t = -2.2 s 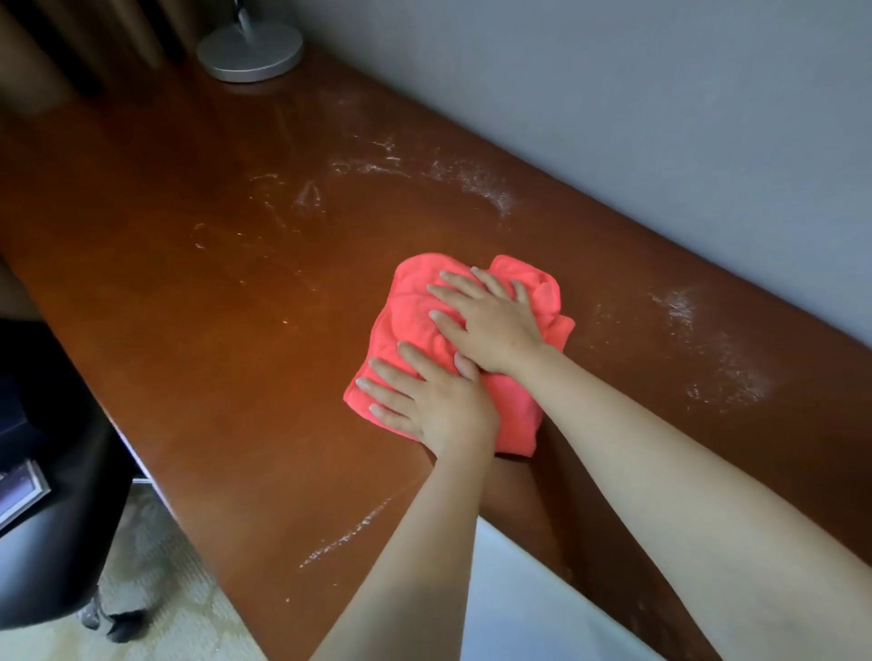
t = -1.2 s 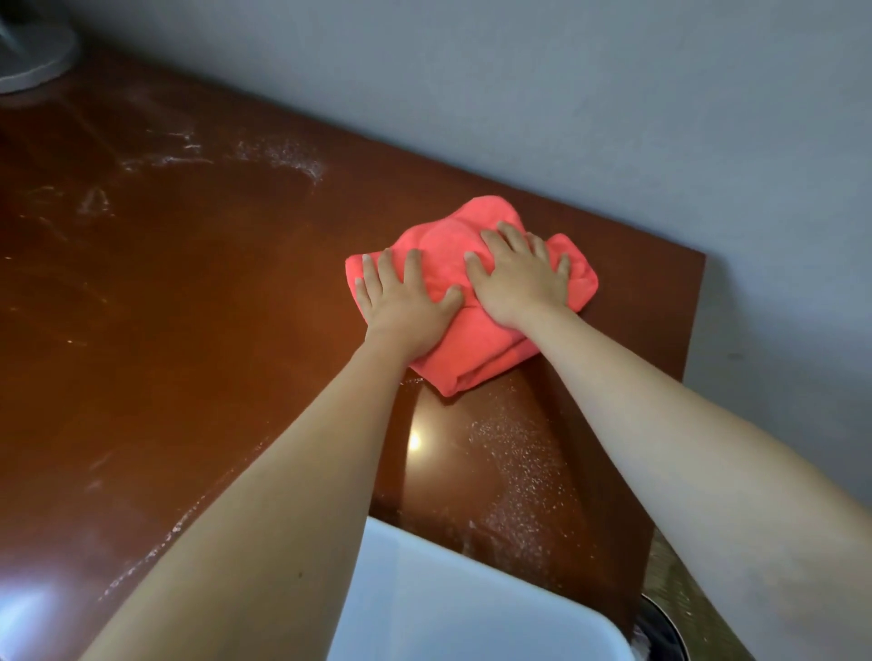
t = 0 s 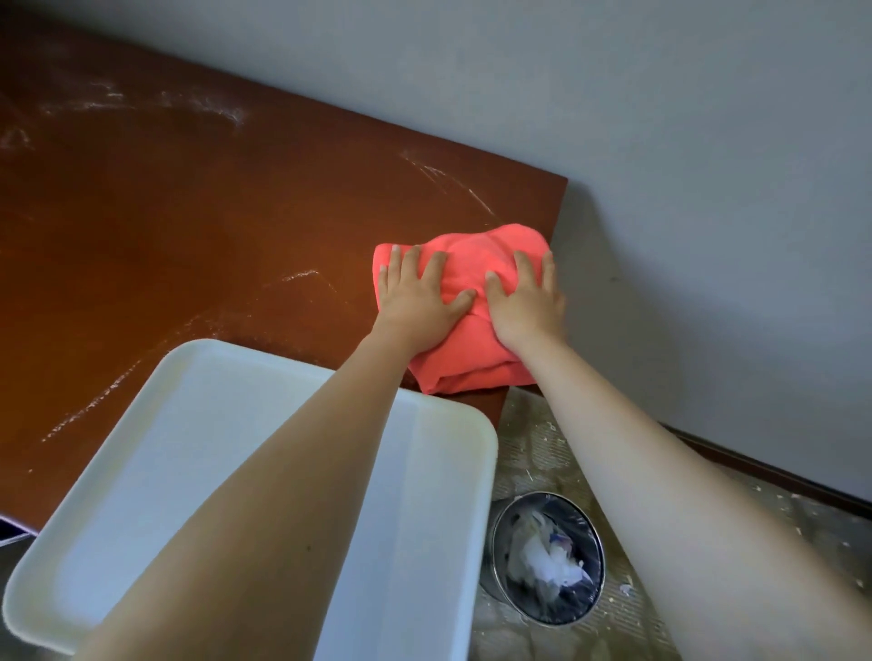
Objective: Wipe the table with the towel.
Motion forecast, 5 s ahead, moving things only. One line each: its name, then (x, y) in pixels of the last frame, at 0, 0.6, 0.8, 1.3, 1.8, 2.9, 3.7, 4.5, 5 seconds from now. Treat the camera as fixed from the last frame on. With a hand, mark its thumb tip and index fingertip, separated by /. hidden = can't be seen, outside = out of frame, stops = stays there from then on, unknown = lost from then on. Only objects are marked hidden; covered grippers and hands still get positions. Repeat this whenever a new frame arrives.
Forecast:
coral pink towel: (467, 307) (637, 421) (660, 501) (647, 564) (649, 591) (660, 585) (686, 396) (177, 237) (1, 379)
left hand: (467, 286)/(440, 247) (654, 389)/(603, 350) (648, 461)/(610, 488) (621, 549)/(617, 536) (622, 558)/(600, 560) (638, 583)/(618, 560) (647, 373)/(643, 384) (53, 217)/(54, 230) outside
right hand: (490, 273)/(519, 249) (655, 393)/(624, 411) (693, 470)/(647, 489) (672, 569)/(661, 569) (673, 584)/(660, 592) (691, 578)/(674, 582) (728, 375)/(722, 382) (206, 180)/(216, 162) (36, 311)/outside

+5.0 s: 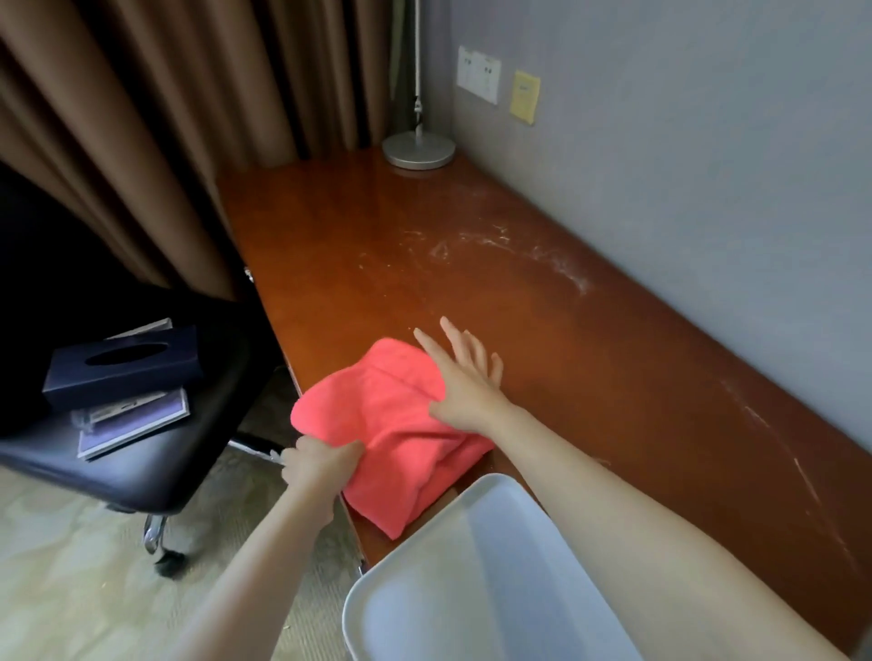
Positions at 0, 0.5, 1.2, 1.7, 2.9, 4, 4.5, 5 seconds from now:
coral pink towel: (392, 431) (392, 436) (443, 409) (520, 386) (606, 420) (612, 419) (601, 417) (597, 414)
white rectangular tray: (490, 600) (490, 600) (490, 600) (490, 600) (514, 645) (395, 395) (385, 355) (377, 324)
left hand: (363, 439)/(319, 444) (402, 450)/(371, 442) (473, 426)/(434, 428) (547, 413)/(515, 359) (455, 536)/(431, 541) (277, 392)/(289, 394) unknown
right hand: (432, 401)/(415, 331) (387, 452)/(379, 408) (453, 421)/(431, 381) (530, 399)/(510, 361) (614, 436)/(589, 390) (609, 431)/(588, 388) (612, 424)/(592, 388) (602, 417)/(589, 386)

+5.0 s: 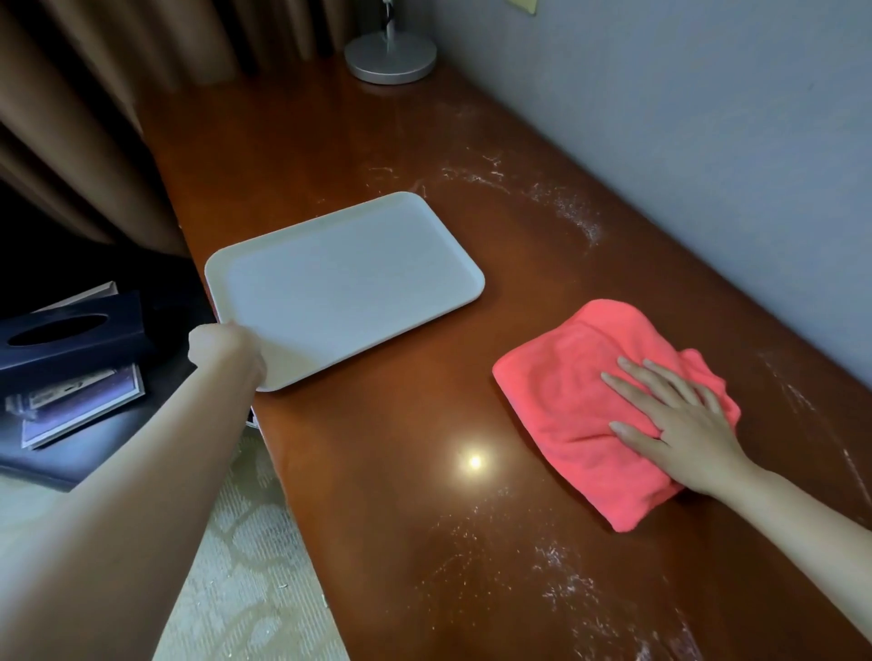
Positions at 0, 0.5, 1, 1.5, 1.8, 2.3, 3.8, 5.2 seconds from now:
coral pink towel: (610, 409) (505, 407) (431, 426) (449, 548) (449, 581) (436, 564) (586, 539) outside
left hand: (238, 321)/(234, 325) (401, 335)/(388, 312) (405, 387)/(393, 355) (431, 528)/(397, 468) (430, 564)/(390, 509) (418, 568)/(378, 501) (598, 532)/(519, 510) outside
right hand: (619, 418)/(601, 369) (492, 417)/(485, 356) (421, 410)/(416, 363) (440, 544)/(422, 473) (434, 565)/(411, 497) (427, 549)/(408, 486) (604, 497)/(556, 458) outside

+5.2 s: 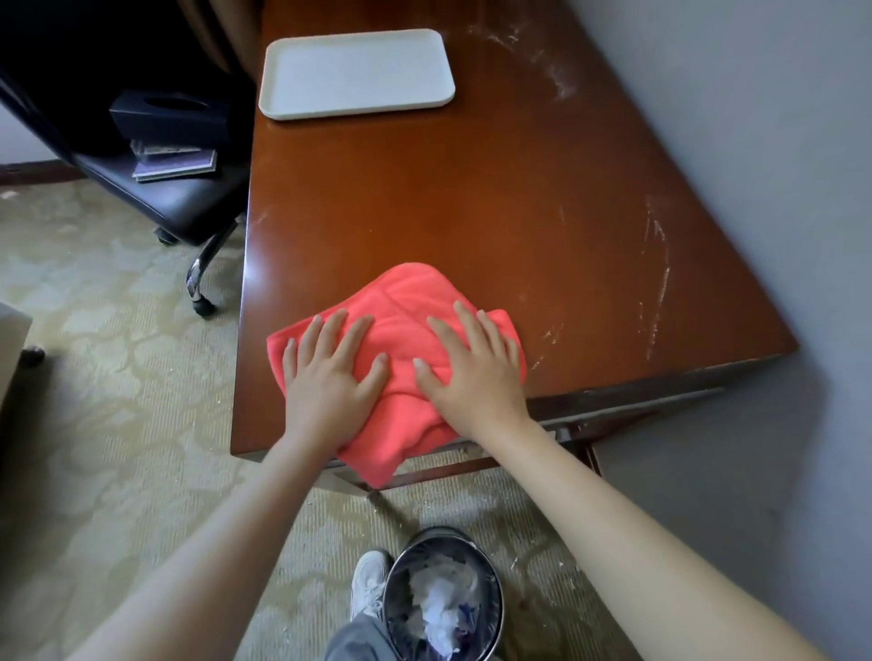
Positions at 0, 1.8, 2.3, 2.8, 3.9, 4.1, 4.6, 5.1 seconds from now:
coral pink towel: (398, 368) hidden outside outside (579, 606) (525, 486) (308, 182) (314, 172)

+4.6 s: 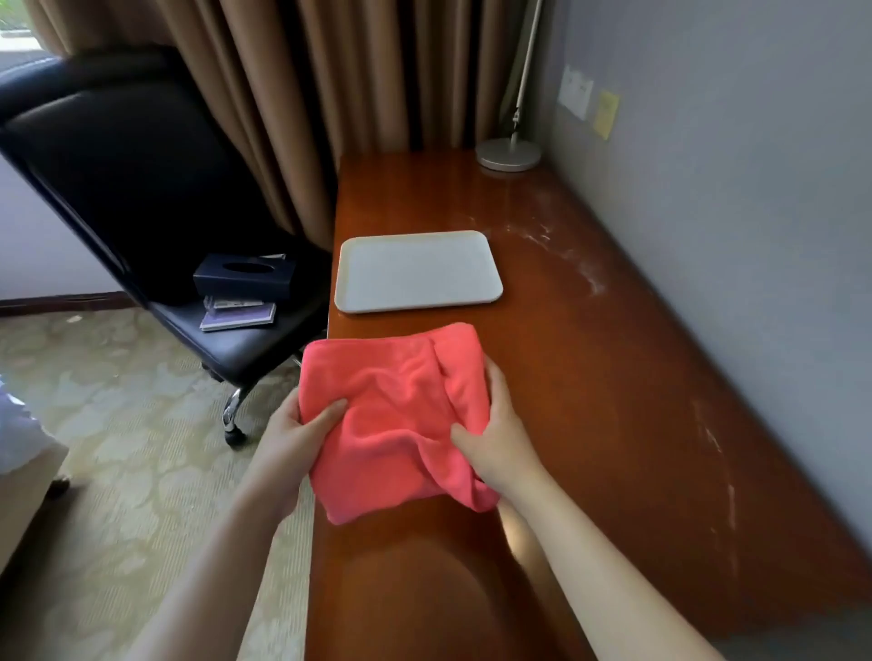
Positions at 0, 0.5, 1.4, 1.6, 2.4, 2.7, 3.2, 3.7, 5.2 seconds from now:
coral pink towel: (398, 420) (381, 364) (399, 381) (399, 374) (390, 368) (438, 406) (452, 393) (456, 376) (405, 387)
left hand: (346, 398)/(343, 381) (374, 333)/(363, 316) (385, 351)/(378, 349) (385, 346)/(379, 342) (375, 332)/(362, 328) (425, 379)/(418, 374) (442, 365)/(432, 366) (447, 347)/(430, 338) (390, 348)/(379, 333)
right hand: (449, 422)/(473, 347) (377, 337)/(379, 312) (393, 348)/(392, 331) (395, 350)/(398, 330) (381, 328)/(382, 314) (438, 364)/(447, 358) (449, 342)/(454, 330) (458, 342)/(464, 324) (411, 346)/(428, 329)

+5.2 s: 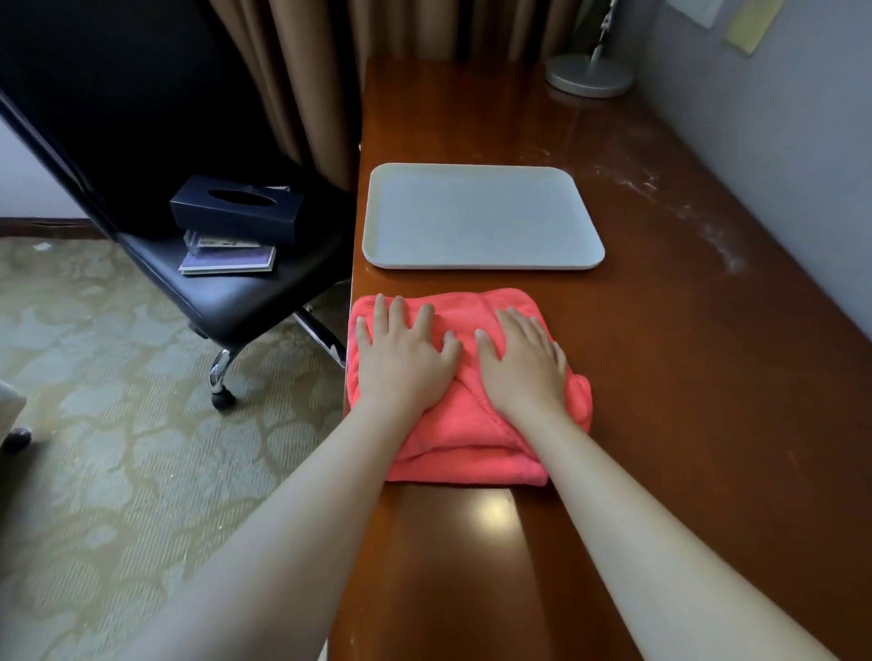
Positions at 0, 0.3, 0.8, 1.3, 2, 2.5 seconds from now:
coral pink towel: (463, 388) (439, 358) (416, 423) (427, 569) outside outside
left hand: (447, 330)/(428, 304) (416, 307)/(396, 294) (385, 377)/(358, 365) (392, 530)/(345, 496) outside outside/(586, 648)
right hand: (479, 330)/(499, 304) (436, 300)/(450, 276) (409, 365)/(416, 327) (421, 500)/(419, 435) outside/(559, 575) (702, 651)/(666, 554)

